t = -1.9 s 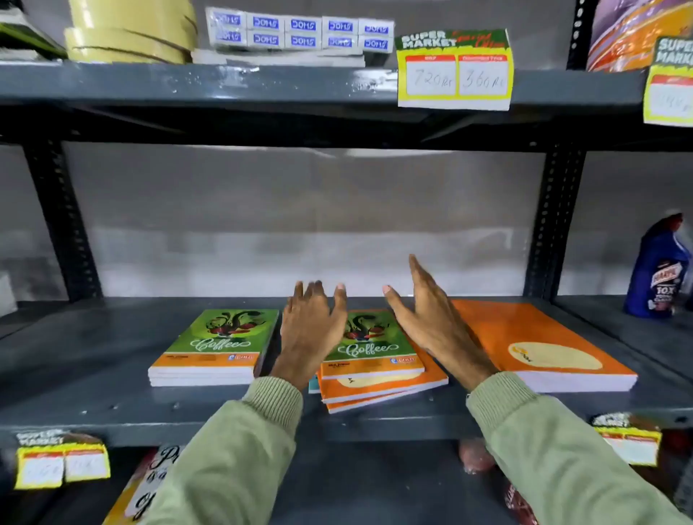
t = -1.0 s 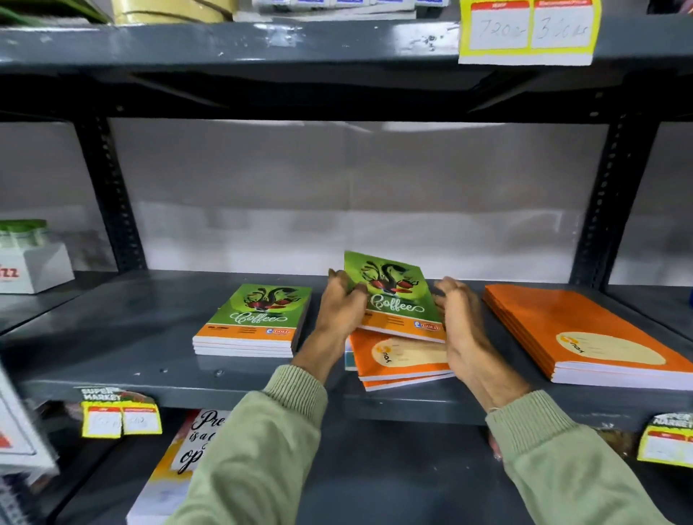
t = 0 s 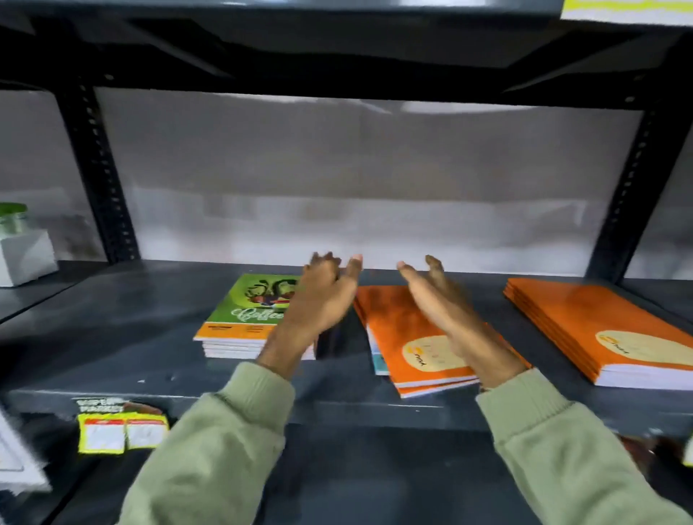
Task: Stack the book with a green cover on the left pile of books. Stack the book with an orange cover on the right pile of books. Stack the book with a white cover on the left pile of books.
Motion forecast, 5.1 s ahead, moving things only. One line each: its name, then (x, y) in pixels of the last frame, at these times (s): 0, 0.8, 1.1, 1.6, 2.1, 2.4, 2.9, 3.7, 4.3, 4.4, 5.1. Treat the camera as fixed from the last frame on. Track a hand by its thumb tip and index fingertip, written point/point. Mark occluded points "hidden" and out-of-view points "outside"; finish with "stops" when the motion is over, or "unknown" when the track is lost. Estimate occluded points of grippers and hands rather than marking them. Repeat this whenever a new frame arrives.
orange notebook: (417, 338) (432, 324) (508, 287) (592, 324) (614, 325) (614, 325) (614, 325) (614, 325) (614, 325) (614, 325) hidden
white notebook with cartoon snowboarder: hidden hidden (507, 338) (507, 338) (507, 338) (439, 331) (395, 298) (256, 303) stops
orange notebook: (433, 389) (433, 389) (433, 389) (433, 389) (433, 389) (433, 389) (433, 389) (433, 389) (432, 306) (431, 288) (586, 319)
left hand: (356, 255)/(348, 281) (394, 313)/(386, 318) (475, 271)/(462, 268) (582, 317)/(576, 308) (447, 289)/(430, 294) (392, 327)/(388, 325) (342, 293)/(358, 265) (358, 274)/(363, 296) (421, 313)/(404, 260) (430, 291)/(400, 246) (591, 312)/(575, 283)
right hand: (401, 262)/(424, 257) (495, 308)/(481, 304) (589, 288)/(580, 269) (689, 328)/(668, 331) (547, 269)/(535, 264) (450, 319)/(458, 304) (444, 271)/(437, 264) (400, 256)/(426, 255) (489, 307)/(493, 295) (498, 298)/(491, 294) (682, 331)/(659, 315)

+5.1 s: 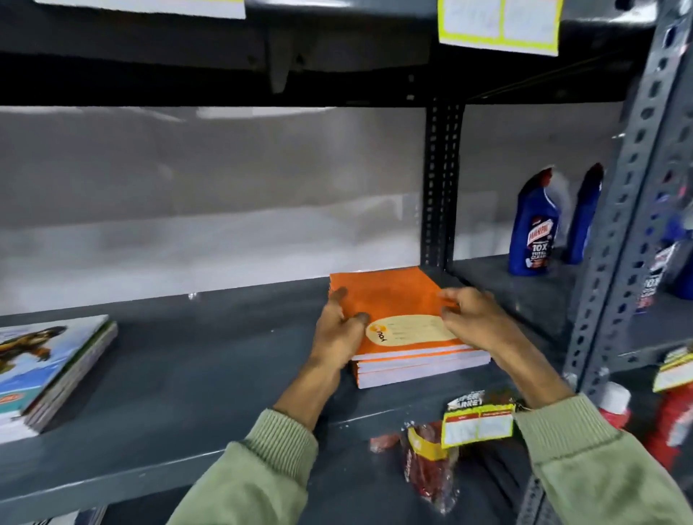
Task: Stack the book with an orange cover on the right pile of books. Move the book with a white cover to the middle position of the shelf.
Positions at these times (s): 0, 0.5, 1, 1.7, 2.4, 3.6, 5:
white notebook with cartoon snowboarder: (33, 359) (33, 359) (33, 359) (33, 359) (33, 359) (33, 367) outside
stack of small notebooks: (43, 406) (43, 406) (43, 406) (43, 406) (43, 406) (64, 420) outside
stack of orange notebooks: (417, 368) (420, 367) (420, 366) (418, 363) (397, 330) stops
left hand: (362, 311)/(354, 283) (359, 299)/(354, 290) (400, 373)/(372, 329) (346, 298)/(362, 301) (169, 256)/(181, 259) outside outside
right hand: (443, 313)/(435, 299) (445, 287)/(434, 304) (452, 362)/(442, 317) (445, 286)/(427, 309) (317, 223)/(327, 227) outside outside

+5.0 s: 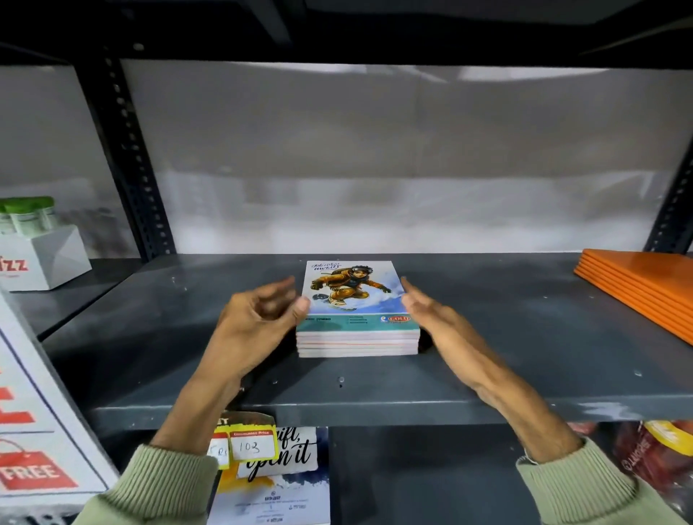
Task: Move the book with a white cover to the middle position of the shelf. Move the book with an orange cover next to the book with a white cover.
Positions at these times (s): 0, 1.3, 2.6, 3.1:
white notebook with cartoon snowboarder: (353, 294) (446, 294) stops
orange notebook: (652, 279) (652, 279) (624, 292) (557, 293)
stack of small notebooks: (357, 343) (456, 342) stops
stack of orange notebooks: (641, 303) (641, 303) (614, 349) (551, 349)
left hand: (309, 301)/(302, 282) (426, 226)/(404, 230) (610, 279)/(622, 288) (539, 279)/(540, 285)
right hand: (401, 297)/(387, 280) (540, 244)/(515, 251) outside (633, 279)/(610, 301)

